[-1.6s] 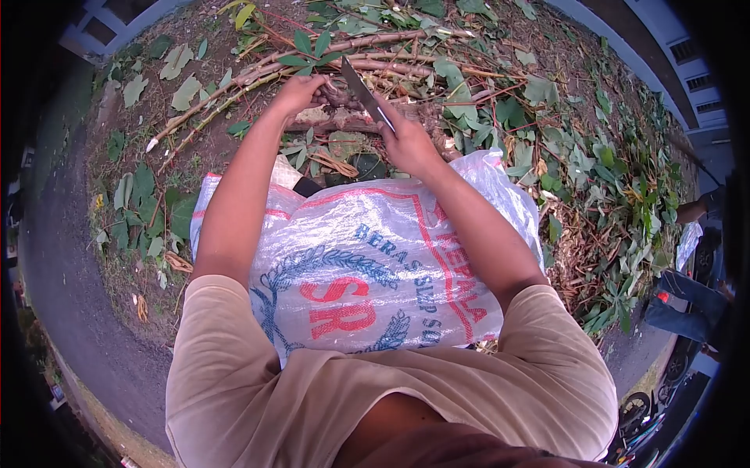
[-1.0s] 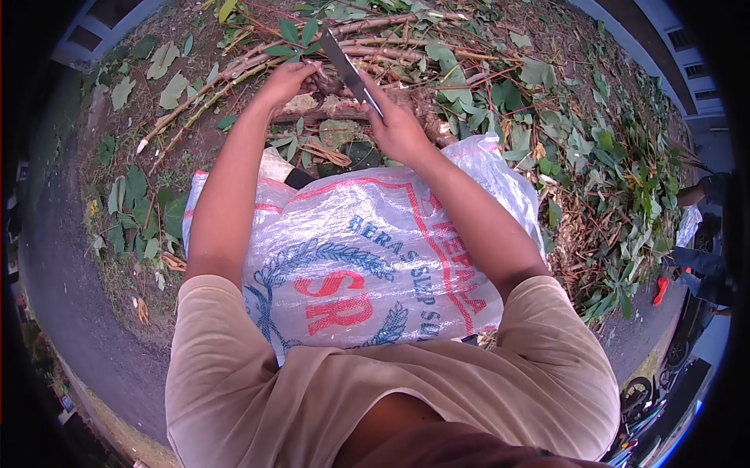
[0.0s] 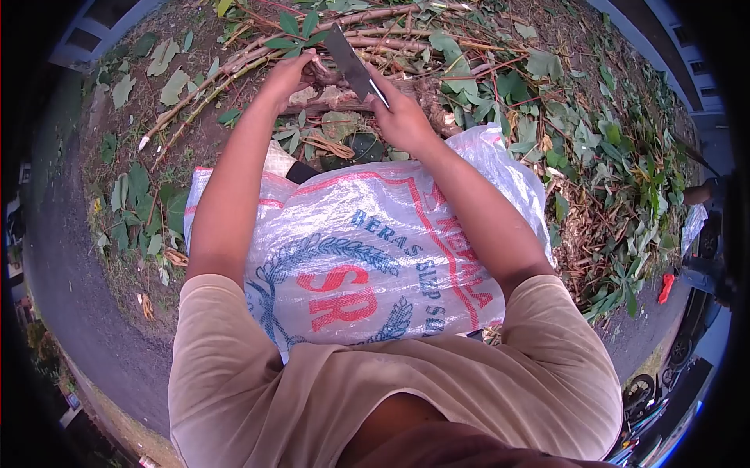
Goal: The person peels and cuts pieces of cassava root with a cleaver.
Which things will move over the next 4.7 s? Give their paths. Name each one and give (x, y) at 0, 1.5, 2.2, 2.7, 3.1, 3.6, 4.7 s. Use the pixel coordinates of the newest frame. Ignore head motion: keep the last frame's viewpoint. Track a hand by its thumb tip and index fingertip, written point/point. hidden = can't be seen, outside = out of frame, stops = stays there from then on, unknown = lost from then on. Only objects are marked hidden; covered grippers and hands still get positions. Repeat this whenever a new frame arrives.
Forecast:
steel cleaver: (352, 66) (364, 70) (365, 70) (385, 49) (376, 40) (379, 35) (364, 66)
small knobby brown cassava root piece: (323, 71) (344, 63) (340, 42) (339, 54) (348, 97) (346, 88) (334, 78)
left hand: (313, 51)/(319, 62) (340, 69)/(335, 57) (335, 53)/(336, 53) (337, 57)/(335, 60) (339, 100)/(334, 93) (331, 101)/(330, 83) (319, 48)/(336, 54)
right hand: (373, 100)/(372, 66) (374, 103)/(378, 72) (371, 100)/(377, 72) (387, 86)/(402, 56) (383, 87)/(395, 54) (386, 82)/(397, 50) (373, 103)/(382, 91)

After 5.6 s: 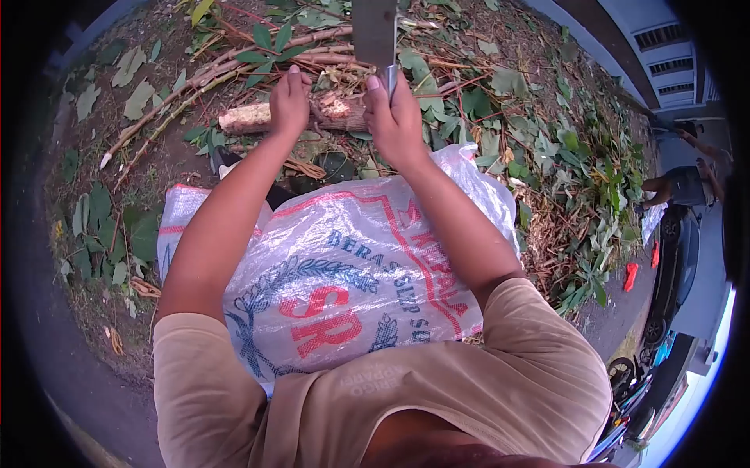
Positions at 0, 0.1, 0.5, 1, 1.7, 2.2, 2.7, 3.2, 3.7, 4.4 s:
steel cleaver: (377, 37) (352, 57) (362, 44) (328, 86) (330, 87) (349, 68) (323, 90) (349, 28) (324, 90) outside
left hand: (294, 68)/(306, 86) (290, 69)/(301, 87) (294, 66)/(301, 85) (297, 75)/(303, 84) (308, 72)/(312, 83) (299, 76)/(302, 91) (302, 79)/(307, 86) (299, 77)/(300, 98) (307, 79)/(310, 90) (300, 78)/(303, 92)
right hand: (371, 83)/(372, 88) (353, 108)/(354, 111) (387, 75)/(371, 94) (353, 101)/(351, 124) (351, 100)/(347, 123) (373, 83)/(366, 107) (342, 99)/(342, 121) (379, 48)/(365, 76) (342, 100)/(338, 126) outside

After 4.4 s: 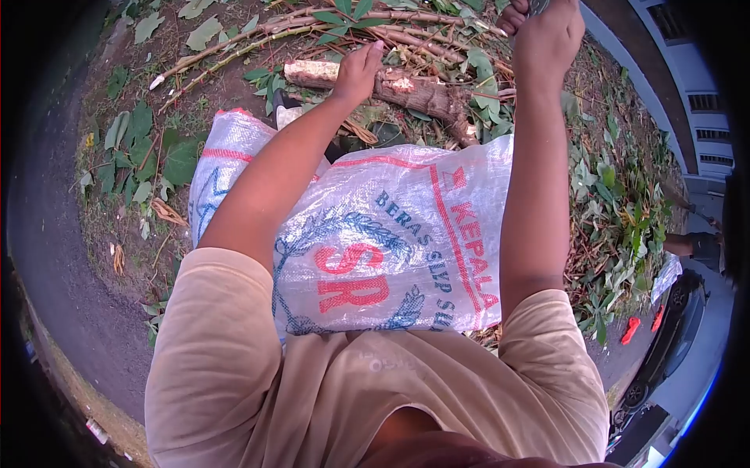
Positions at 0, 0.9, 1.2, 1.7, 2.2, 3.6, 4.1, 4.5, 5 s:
steel cleaver: (536, 6) (510, 8) (387, 61) (394, 62) (474, 5) (378, 59) (426, 57) (419, 60) (411, 64)
small knobby brown cassava root piece: (381, 82) (371, 75) (370, 80) (372, 81) (362, 76) (361, 75) (363, 73) (376, 76) (376, 77)
left hand: (381, 45)/(378, 59) (368, 40)/(366, 57) (367, 45)/(363, 56) (370, 38)/(369, 54) (353, 36)/(359, 49) (337, 29)/(348, 55) (336, 23)/(352, 47) (370, 32)/(374, 55) (371, 33)/(371, 57)
right hand: outside outside (400, 81)/(388, 103) (416, 73)/(403, 90) outside (386, 79)/(381, 101) (442, 61)/(426, 73) (523, 6)/(495, 14) (427, 73)/(411, 86)

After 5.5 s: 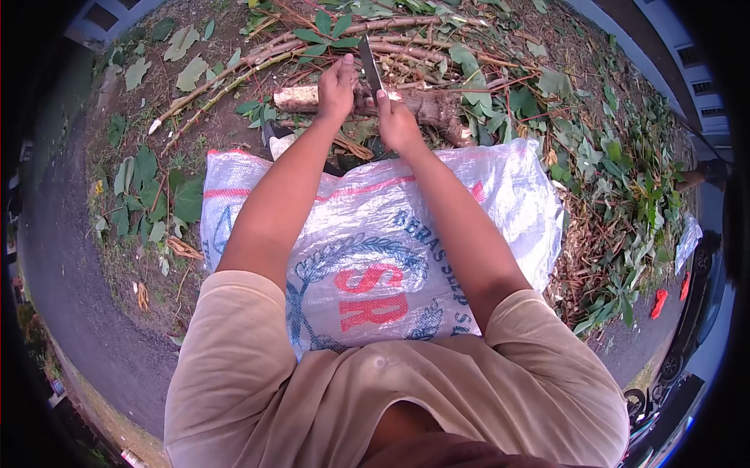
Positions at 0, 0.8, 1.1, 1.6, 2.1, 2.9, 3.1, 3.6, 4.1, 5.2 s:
steel cleaver: (370, 68) (373, 73) (414, 26) (374, 77) (453, 30) (383, 68) (439, 31) (385, 78) (366, 48) (414, 24)
small knobby brown cassava root piece: (360, 92) (357, 92) (353, 95) (358, 94) (361, 94) (358, 90) (360, 94) (360, 89) (348, 73) (354, 88)
left hand: (352, 51)/(356, 72) (344, 55)/(350, 77) (343, 55)/(348, 78) (350, 56)/(352, 76) (354, 59)/(350, 75) (346, 55)/(348, 75) (349, 55)/(352, 74) (346, 52)/(347, 74) (312, 46)/(323, 65) (317, 53)/(326, 74)
right hand: (380, 93)/(380, 106) (384, 86)/(376, 110) (443, 33)/(422, 58) (391, 90)/(386, 117) outside (399, 70)/(393, 92) outside (402, 85)/(393, 108) (380, 56)/(385, 80) (429, 20)/(416, 54)

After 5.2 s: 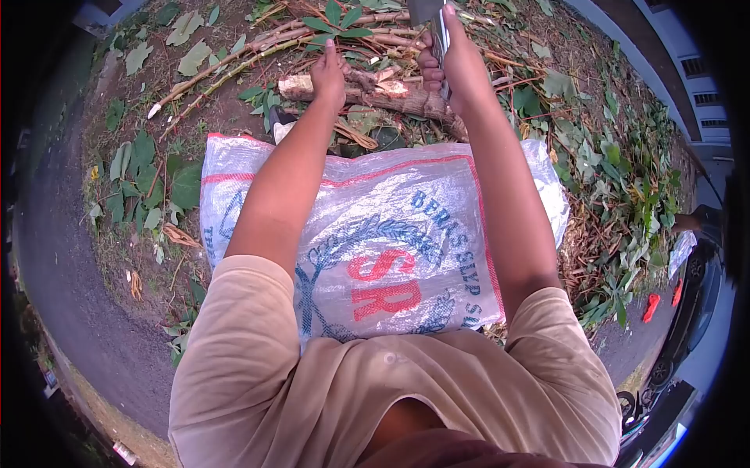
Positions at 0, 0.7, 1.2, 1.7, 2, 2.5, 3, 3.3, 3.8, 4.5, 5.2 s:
steel cleaver: (430, 15) (428, 61) (425, 23) (398, 66) (448, 24) (408, 32) (389, 65) (434, 30) (384, 58) (390, 52) (385, 56)
small knobby brown cassava root piece: (361, 77) (356, 74) (370, 64) (373, 74) (382, 73) (365, 86) (363, 77) (371, 76) (371, 61) (371, 68) (366, 78)
left hand: (326, 40)/(335, 61) (329, 46)/(337, 61) (365, 63)/(347, 65) (373, 79)/(343, 89) (379, 77)/(351, 87) (374, 88)/(349, 105) (364, 80)/(342, 88) (370, 81)/(354, 70) (374, 70)/(360, 51) (375, 64)/(367, 58) (363, 79)/(351, 72)
right hand: (445, 12)/(430, 44) (434, 66)/(422, 85) (443, 44)/(428, 61) (416, 75)/(409, 91) (452, 49)/(428, 59) (421, 58)/(410, 73) (407, 83)/(399, 101) (435, 64)/(421, 70) (398, 85)/(399, 92) (408, 79)/(392, 93) (406, 81)/(393, 98)

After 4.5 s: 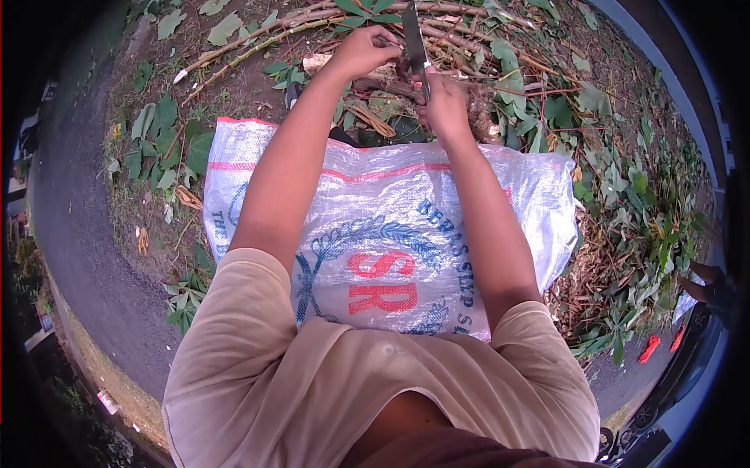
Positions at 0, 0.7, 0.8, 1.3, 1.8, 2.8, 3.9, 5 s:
steel cleaver: (415, 41) (410, 44) (408, 45) (408, 45) (463, 18) (446, 26) (492, 25) hidden
small knobby brown cassava root piece: (396, 55) (392, 65) (391, 69) (399, 71) (396, 66) (411, 75) (403, 69) hidden
left hand: (400, 51)/(394, 44) (388, 65)/(377, 57) (384, 66)/(371, 56) (395, 77)/(384, 70) (390, 73)/(381, 66) (406, 77)/(390, 75) (402, 74)/(382, 72) outside
right hand: (431, 71)/(414, 83) (429, 72)/(415, 88) (428, 71)/(415, 88) (429, 73)/(428, 90) (480, 42)/(462, 59) (457, 53)/(443, 74) (507, 27)/(471, 36) outside

